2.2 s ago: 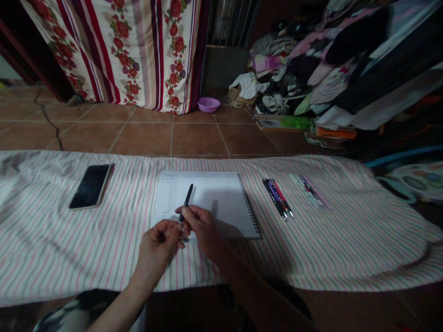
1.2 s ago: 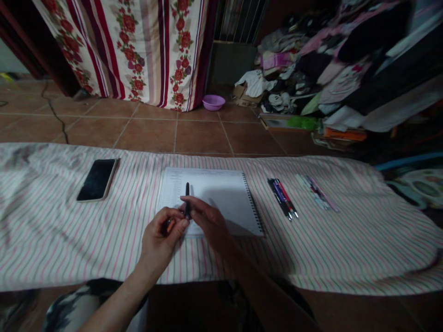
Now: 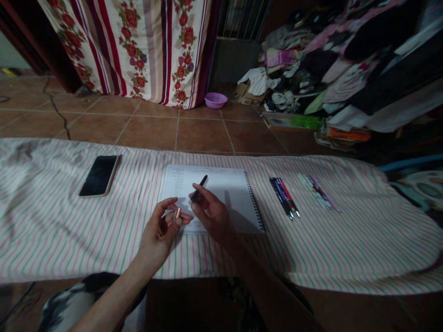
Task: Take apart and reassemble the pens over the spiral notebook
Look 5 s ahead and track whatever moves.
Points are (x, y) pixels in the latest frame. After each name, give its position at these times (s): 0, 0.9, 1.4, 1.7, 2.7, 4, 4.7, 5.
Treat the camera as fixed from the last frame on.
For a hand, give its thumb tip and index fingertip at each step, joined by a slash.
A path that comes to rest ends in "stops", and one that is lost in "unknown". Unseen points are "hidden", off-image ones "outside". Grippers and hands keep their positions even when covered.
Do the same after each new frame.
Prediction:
left hand: (184, 216)/(177, 201) (185, 217)/(184, 210) (182, 216)/(186, 210) (187, 217)/(190, 213) (190, 221)/(196, 224) (182, 219)/(177, 216) (179, 217)/(178, 211) (179, 215)/(176, 207)
right hand: (192, 205)/(192, 185) (193, 207)/(192, 193) (205, 203)/(198, 195) (216, 197)/(207, 191) (219, 197)/(206, 192) (192, 204)/(186, 195) (195, 203)/(189, 193) (196, 202)/(190, 193)

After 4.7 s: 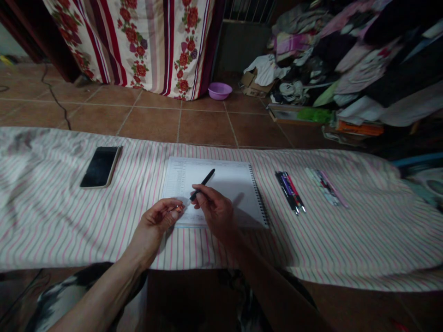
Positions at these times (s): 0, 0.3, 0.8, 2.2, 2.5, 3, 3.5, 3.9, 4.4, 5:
black pen: (203, 184) (204, 184) (204, 184) (201, 187) (199, 188) (194, 194) (191, 196) (190, 196) (182, 195) (182, 195)
copper-colored pen cap: (176, 208) (174, 205) (164, 198) (165, 198) (165, 201) (166, 199) (170, 199) (174, 201) (180, 204) (182, 203)
left hand: (182, 210)/(181, 205) (182, 208)/(179, 200) (172, 202)/(169, 186) (173, 201)/(170, 193) (172, 203)/(177, 189) (172, 201)/(173, 198) (176, 203)/(173, 200) (178, 205)/(179, 199) (183, 208)/(182, 203) (181, 208)/(183, 205)
right hand: (198, 196)/(192, 186) (199, 195)/(193, 186) (200, 195)/(194, 187) (198, 195)/(191, 189) (197, 197)/(190, 190) (194, 202)/(193, 197) (191, 205)/(189, 199) (190, 201)/(188, 199) (186, 202)/(181, 203) (189, 201)/(183, 200)

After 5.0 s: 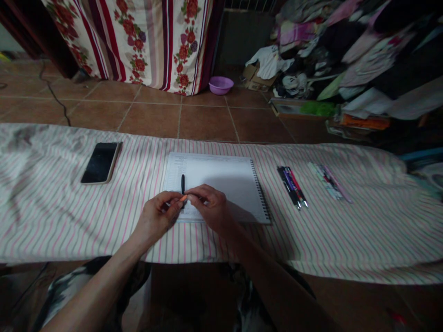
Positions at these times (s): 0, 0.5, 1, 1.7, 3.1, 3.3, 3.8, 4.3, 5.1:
copper-colored pen cap: (183, 198) (182, 199) (181, 197) (179, 197) (158, 197) (160, 197) (167, 199) (167, 197) (172, 191)
left hand: (183, 203)/(184, 200) (183, 203)/(183, 200) (184, 200)/(182, 198) (182, 200)/(181, 199) (158, 196)/(162, 193) (160, 196)/(164, 193) (169, 199)/(176, 196) (167, 196)/(172, 191) (176, 193)/(175, 192)
right hand: (190, 196)/(184, 195) (189, 197)/(183, 197) (188, 197)/(184, 189) (186, 198)/(178, 198) (176, 196)/(169, 195) (177, 191)/(173, 194) (176, 193)/(181, 193) (181, 194)/(184, 194) (187, 188)/(188, 191)

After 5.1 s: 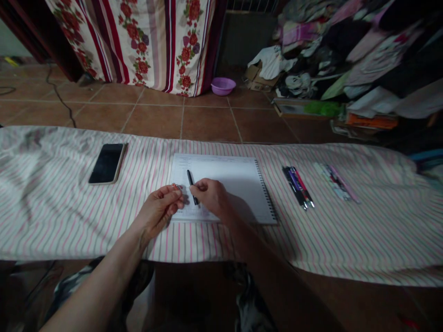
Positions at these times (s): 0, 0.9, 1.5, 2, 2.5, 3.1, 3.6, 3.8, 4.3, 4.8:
black pen: (192, 186) (210, 185) (209, 183) (209, 181) (211, 184) (207, 187) (206, 187) (205, 187) (203, 188) (203, 190)
copper-colored pen cap: (178, 191) (187, 180) (189, 181) (188, 181) (191, 181) (191, 179) stops
left hand: (182, 193)/(181, 192) (198, 186)/(194, 186) (200, 187)/(196, 188) (196, 187)/(194, 186) (198, 188)/(196, 187) (198, 185)/(196, 185) (198, 184)/(196, 183) (198, 184)/(196, 184) (198, 183)/(194, 188) (197, 182)/(193, 184)
right hand: (193, 188)/(193, 192) (209, 187)/(209, 192) (208, 184)/(207, 188) (206, 183)/(205, 187) (205, 186)/(204, 185) (198, 191)/(199, 192) (198, 190)/(197, 191) (197, 190)/(198, 193) (196, 191)/(196, 197) (194, 193)/(195, 193)

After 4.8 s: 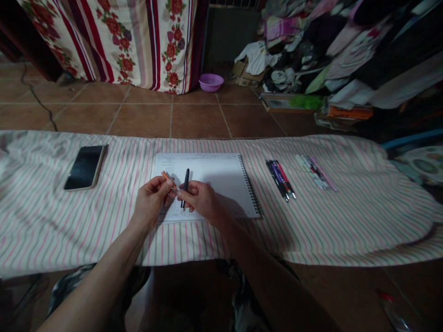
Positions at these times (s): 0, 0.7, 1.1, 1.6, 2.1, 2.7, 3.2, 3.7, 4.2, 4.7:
copper-colored pen cap: (167, 178) (160, 183) (162, 184) (163, 180) (164, 180) (165, 181) (164, 179) (154, 179) (162, 181) (164, 191)
left hand: (176, 181)/(173, 184) (167, 184)/(166, 190) (170, 186)/(168, 190) (170, 184)/(167, 183) (170, 179)/(173, 179) (172, 180)/(172, 185) (170, 179)/(171, 182) (163, 176)/(163, 182) (169, 181)/(169, 184) (174, 194)/(173, 189)
right hand: (176, 193)/(178, 192) (179, 193)/(180, 192) (178, 189)/(181, 182) (176, 184)/(173, 195) (175, 187)/(175, 191) (175, 188)/(177, 191) (178, 182)/(178, 190) (178, 185)/(179, 187) (180, 184)/(181, 185) (182, 185)/(183, 184)

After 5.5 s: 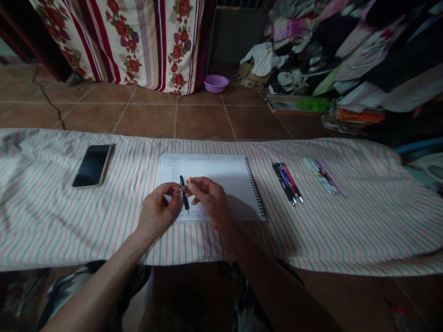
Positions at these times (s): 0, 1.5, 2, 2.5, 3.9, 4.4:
copper-colored pen cap: (176, 190) (176, 192) (178, 191) (181, 190) (181, 188) (168, 196)
left hand: (181, 196)/(182, 189) (179, 195)/(183, 192) (181, 195)/(184, 188) (183, 196)/(186, 190) (182, 193)/(184, 189) (171, 197)/(172, 195)
right hand: (187, 184)/(186, 183) (188, 185)/(187, 184) (193, 181)/(192, 183) (186, 190)/(185, 188) (189, 188)/(179, 183) (180, 195)/(188, 196)

